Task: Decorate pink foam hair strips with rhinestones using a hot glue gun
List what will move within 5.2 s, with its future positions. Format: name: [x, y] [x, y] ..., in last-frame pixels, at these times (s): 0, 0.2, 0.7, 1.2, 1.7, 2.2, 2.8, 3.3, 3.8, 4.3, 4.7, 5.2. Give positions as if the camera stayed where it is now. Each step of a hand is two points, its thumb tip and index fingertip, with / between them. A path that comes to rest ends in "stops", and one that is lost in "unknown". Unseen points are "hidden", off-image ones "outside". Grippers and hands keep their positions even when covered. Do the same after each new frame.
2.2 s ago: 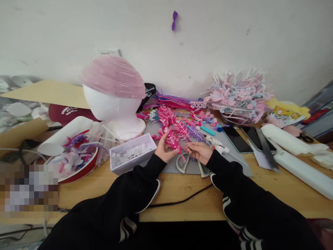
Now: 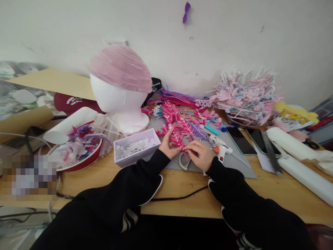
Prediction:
pink foam strip with rhinestones: [176, 138] [176, 139] [176, 137] [185, 128] [188, 123] [185, 126] [185, 126] [185, 126] [185, 126] [193, 131] [196, 122] [191, 119]
pink leafy foam strip: hidden hidden hidden [177, 137] [177, 137] [172, 133] [175, 132] [178, 136] [183, 142] [182, 146] [185, 146] [194, 152]
left hand: [184, 148]/[173, 129] [184, 148]/[173, 129] [183, 147]/[170, 126] [181, 144]/[173, 127] [178, 144]/[173, 132] [174, 144]/[171, 132] [176, 141]/[170, 133] [179, 141]/[174, 132] [180, 146]/[177, 141] [177, 148]/[177, 141] [180, 148]/[179, 141] [185, 160]/[181, 151]
right hand: [188, 150]/[182, 151] [188, 151]/[182, 151] [185, 151]/[185, 149] [196, 143]/[196, 148] [196, 132]/[196, 138] [180, 140]/[182, 140] [185, 138]/[185, 141] [186, 155]/[185, 159] [192, 147]/[190, 144] [209, 136]/[207, 138] [211, 131]/[211, 133] [190, 136]/[183, 140]

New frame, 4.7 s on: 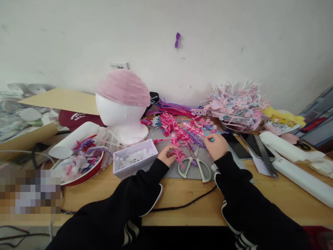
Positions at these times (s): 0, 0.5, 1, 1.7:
pink leafy foam strip: [178, 153] [183, 156] [185, 156] [183, 159]
left hand: [177, 156]/[177, 149] [182, 167]/[179, 159] [184, 162]/[186, 153] [181, 155]/[176, 155]
right hand: [206, 138]/[206, 140] [186, 144]/[180, 148] [186, 143]/[185, 147] [181, 153]/[180, 153]

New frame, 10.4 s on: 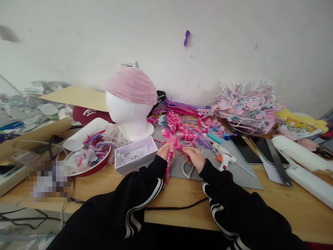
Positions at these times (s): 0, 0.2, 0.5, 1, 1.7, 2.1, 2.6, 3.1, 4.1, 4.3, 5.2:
pink leafy foam strip: [170, 153] [171, 153] [171, 153] [166, 162] [171, 169] [176, 164] [182, 167] [183, 166] [184, 167] [185, 167] [185, 171]
right hand: [181, 148]/[180, 154] [181, 148]/[180, 153] [179, 152]/[180, 157] [180, 151]/[186, 159] [179, 151]/[179, 154] [181, 150]/[180, 153] [182, 150]/[178, 150] [182, 150]/[179, 151] [181, 150]/[180, 152] [181, 153]/[181, 153] [178, 155]/[178, 157]

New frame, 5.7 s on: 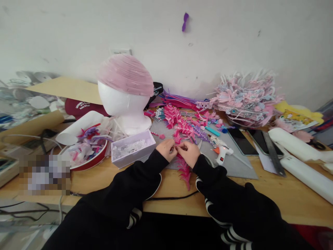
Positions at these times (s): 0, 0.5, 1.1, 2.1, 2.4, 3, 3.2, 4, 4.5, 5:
pink leafy foam strip: [183, 165] [184, 159] [184, 159] [185, 161] [187, 161] [182, 156] [181, 157] [180, 162] [173, 155] [172, 157]
left hand: [173, 149]/[172, 151] [176, 142]/[176, 142] [179, 145]/[175, 145] [178, 146]/[175, 145] [179, 146]/[176, 146] [175, 143]/[171, 143] [175, 143]/[172, 140] [181, 145]/[182, 147] [181, 147]/[169, 145] [184, 152]/[171, 146]
right hand: [176, 147]/[177, 149] [178, 143]/[178, 144] [178, 144]/[179, 144] [177, 145]/[182, 150] [177, 144]/[181, 149] [180, 143]/[184, 142] [180, 144]/[180, 143] [181, 144]/[181, 146] stops

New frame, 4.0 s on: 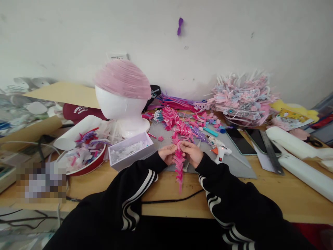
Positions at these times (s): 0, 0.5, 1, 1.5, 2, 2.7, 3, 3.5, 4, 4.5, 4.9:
pink leafy foam strip: [179, 163] [171, 157] [171, 159] [172, 159] [173, 154] [172, 150] [171, 151] [172, 150] stops
white hot glue gun: [221, 149] [221, 149] [221, 149] [221, 149] [221, 149] [220, 147] [224, 133] [205, 137] [202, 142] stops
left hand: [179, 147]/[180, 149] [179, 149]/[167, 147] [182, 153]/[170, 148] [180, 150]/[170, 149] [181, 149]/[169, 149] [175, 144]/[164, 146] stops
right hand: [179, 145]/[179, 148] [177, 144]/[178, 146] [177, 148]/[178, 147] [178, 146]/[179, 147] [180, 141]/[180, 143] [213, 154]/[222, 160] [217, 140]/[221, 148] [203, 145]/[203, 148] [197, 151]/[201, 158] stops

